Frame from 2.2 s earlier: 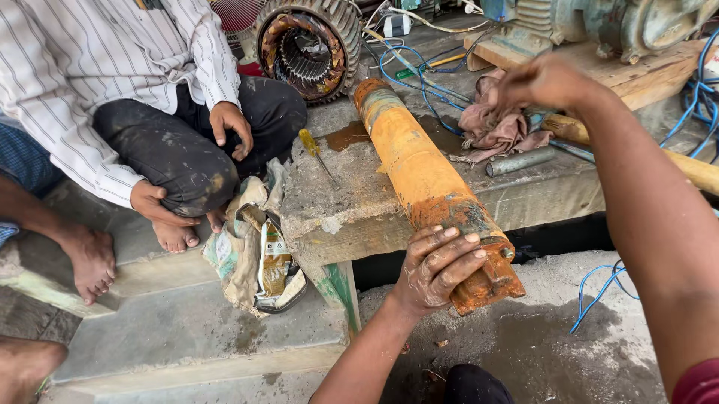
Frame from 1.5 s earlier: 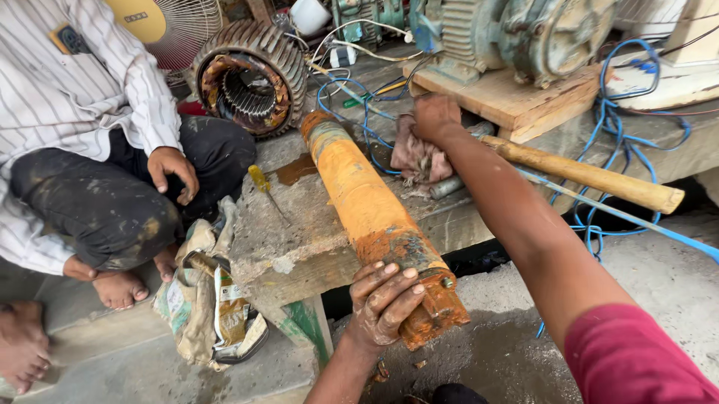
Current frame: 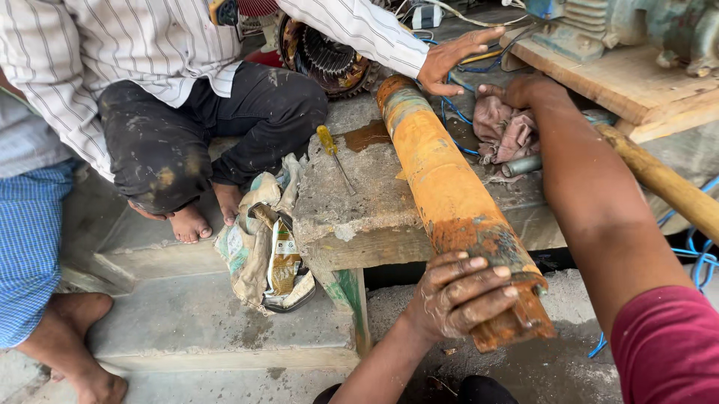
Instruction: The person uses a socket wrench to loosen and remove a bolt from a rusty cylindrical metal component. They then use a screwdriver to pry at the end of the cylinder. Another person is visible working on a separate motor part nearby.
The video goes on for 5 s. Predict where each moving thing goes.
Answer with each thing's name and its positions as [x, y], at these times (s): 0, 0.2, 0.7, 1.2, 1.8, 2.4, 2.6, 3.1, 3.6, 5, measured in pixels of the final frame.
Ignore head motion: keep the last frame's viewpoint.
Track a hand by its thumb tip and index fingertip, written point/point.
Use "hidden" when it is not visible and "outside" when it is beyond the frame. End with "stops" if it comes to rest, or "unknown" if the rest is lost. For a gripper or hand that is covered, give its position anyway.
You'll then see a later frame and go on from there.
rusty orange metal cylinder: [455, 202] [457, 205] [458, 199] [454, 195] [459, 189] [474, 183] [471, 180] [462, 181] stops
small metal bolt: hidden hidden hidden hidden hidden [590, 332] [540, 287] [516, 274] [515, 274] hidden
left hand: [516, 310]/[512, 300] [518, 313]/[513, 295] [511, 293]/[509, 280] [505, 290]/[498, 276] [506, 292]/[514, 267] [522, 300]/[553, 249] [516, 299]/[546, 238] [524, 304]/[548, 239] [517, 299]/[491, 269] [516, 302]/[497, 271]
right hand: [469, 87]/[510, 85] [489, 86]/[505, 86] [523, 58]/[518, 53] [547, 56]/[543, 44] [582, 241]/[590, 241] [589, 337]/[607, 342] [551, 310]/[562, 311] [524, 294]/[531, 283] [515, 283]/[532, 283] [515, 281]/[536, 278]

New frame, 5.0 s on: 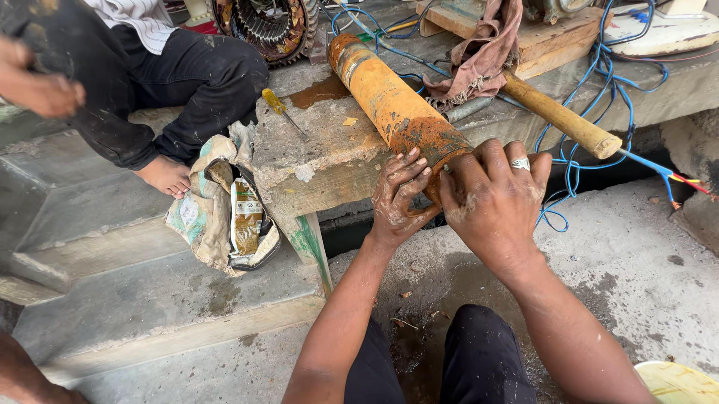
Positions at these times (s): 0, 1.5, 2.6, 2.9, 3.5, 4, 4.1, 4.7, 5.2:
pink cloth rag: [481, 58] [481, 58] [478, 54] [470, 27] [423, 84] [470, 11] [484, 4] [434, 78] [434, 78]
left hand: [449, 204]/[432, 176] [447, 200]/[429, 174] [450, 266]/[404, 226] [439, 260]/[395, 225] [411, 255]/[370, 227] [395, 244]/[354, 221] [391, 243]/[353, 220] [414, 245]/[373, 216] [294, 130]/[274, 111]
right hand: [445, 173]/[459, 167] [449, 177]/[459, 173] [461, 87]/[457, 59] outside [430, 64]/[442, 24] outside outside [447, 47]/[447, 50] [441, 48]/[441, 44]

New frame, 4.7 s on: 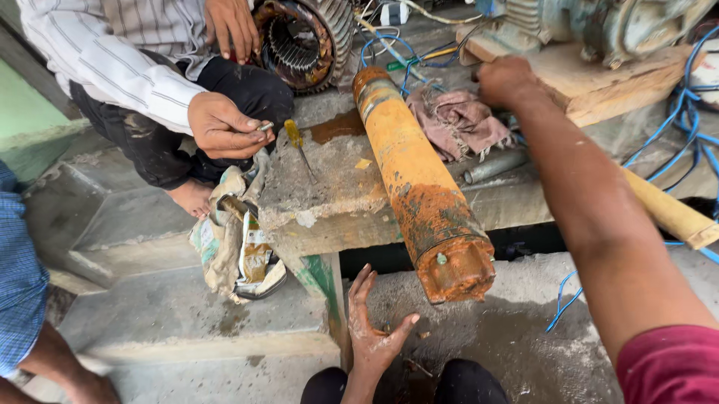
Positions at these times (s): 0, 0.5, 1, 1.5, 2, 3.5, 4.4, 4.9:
L-shaped hex key: hidden hidden hidden hidden [470, 341] [464, 320] [470, 319] [475, 329]
small metal bolt: [265, 127] [265, 127] [345, 203] [405, 261] [452, 306] [438, 290] hidden hidden
left hand: [415, 313]/[372, 275] [281, 189]/[256, 173] [253, 142]/[242, 139] [427, 302]/[429, 295] [448, 306]/[452, 298] [436, 293]/[428, 291] [437, 291]/[428, 289] [434, 287]/[427, 286]
right hand: [483, 82]/[484, 84] [475, 84]/[476, 79] [507, 40]/[509, 26] [517, 296]/[519, 299] [455, 324]/[463, 311] [448, 287]/[451, 290] [447, 289]/[454, 292] [462, 332]/[466, 312]

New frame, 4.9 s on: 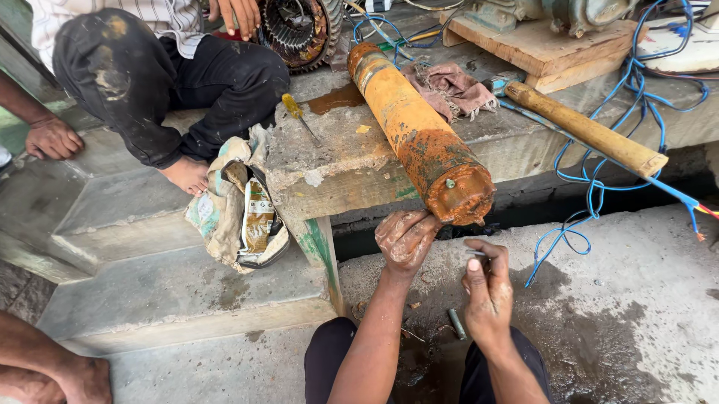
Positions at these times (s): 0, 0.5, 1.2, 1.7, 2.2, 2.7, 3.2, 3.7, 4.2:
L-shaped hex key: [476, 254] [476, 251] [463, 244] [465, 243] [472, 245] [473, 251] [471, 251] [470, 256] [463, 264]
left hand: [439, 221]/[435, 219] [441, 223]/[436, 219] [440, 224]/[437, 218] [438, 224]/[437, 219] [457, 241]/[473, 237] [461, 238]/[471, 241] [463, 235]/[464, 241] [456, 235]/[466, 233] [457, 229]/[457, 237]
right hand: [466, 257]/[467, 242] [488, 273]/[488, 266] [468, 263]/[467, 265] [471, 261]/[479, 261] [485, 255]/[488, 259] [475, 257]/[486, 268] [452, 281]/[478, 256] [491, 256]/[479, 269] [473, 256]/[458, 276]

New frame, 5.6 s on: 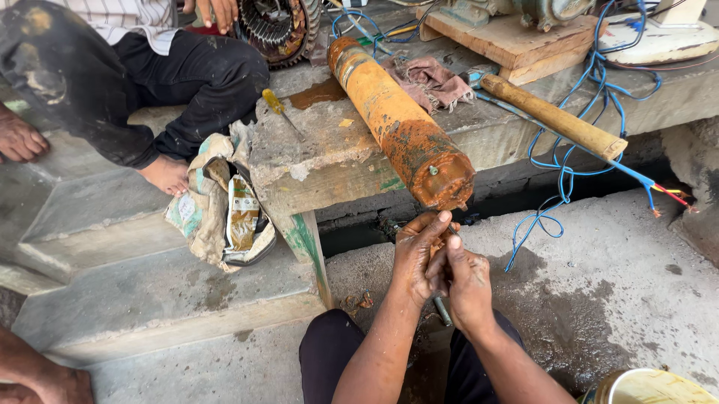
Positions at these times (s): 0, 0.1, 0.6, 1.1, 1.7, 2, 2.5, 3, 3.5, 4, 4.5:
left hand: [443, 216]/[443, 224] [445, 217]/[442, 223] [443, 218]/[445, 218] [447, 217]/[445, 214] [440, 216]/[450, 213] [442, 216]/[449, 212] [430, 210]/[424, 201] [433, 217]/[428, 204] [442, 223]/[447, 219] [442, 222]/[445, 215] [443, 230]/[458, 223]
right hand: [443, 249]/[441, 271] [440, 253]/[453, 260] [441, 254]/[462, 238] [472, 225]/[470, 251] [468, 235]/[458, 253] [458, 238]/[475, 253] [466, 228]/[444, 256] [457, 236]/[440, 257] [455, 239]/[455, 260] [460, 237]/[472, 239] [458, 248]/[478, 233]

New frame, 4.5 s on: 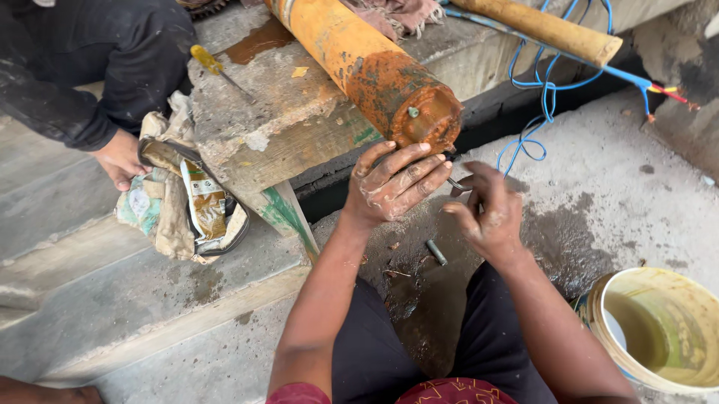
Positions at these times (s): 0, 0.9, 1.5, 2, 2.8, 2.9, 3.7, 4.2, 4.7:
rusty orange metal cylinder: [362, 62] [378, 66] [369, 54] [363, 55] stops
short grey metal pipe: [436, 252] [438, 239] [444, 205] [469, 191] [459, 203] [452, 211] [431, 218] [419, 208] [490, 169]
L-shaped hex key: [456, 185] [447, 192] [446, 187] stops
right hand: [451, 193]/[470, 172] [435, 231]/[436, 231] [435, 210]/[427, 196] [457, 200]/[468, 178] [449, 210]/[464, 185] [445, 223]/[461, 195] [449, 233]/[409, 209] [414, 205]/[391, 186] [509, 158]/[508, 151]

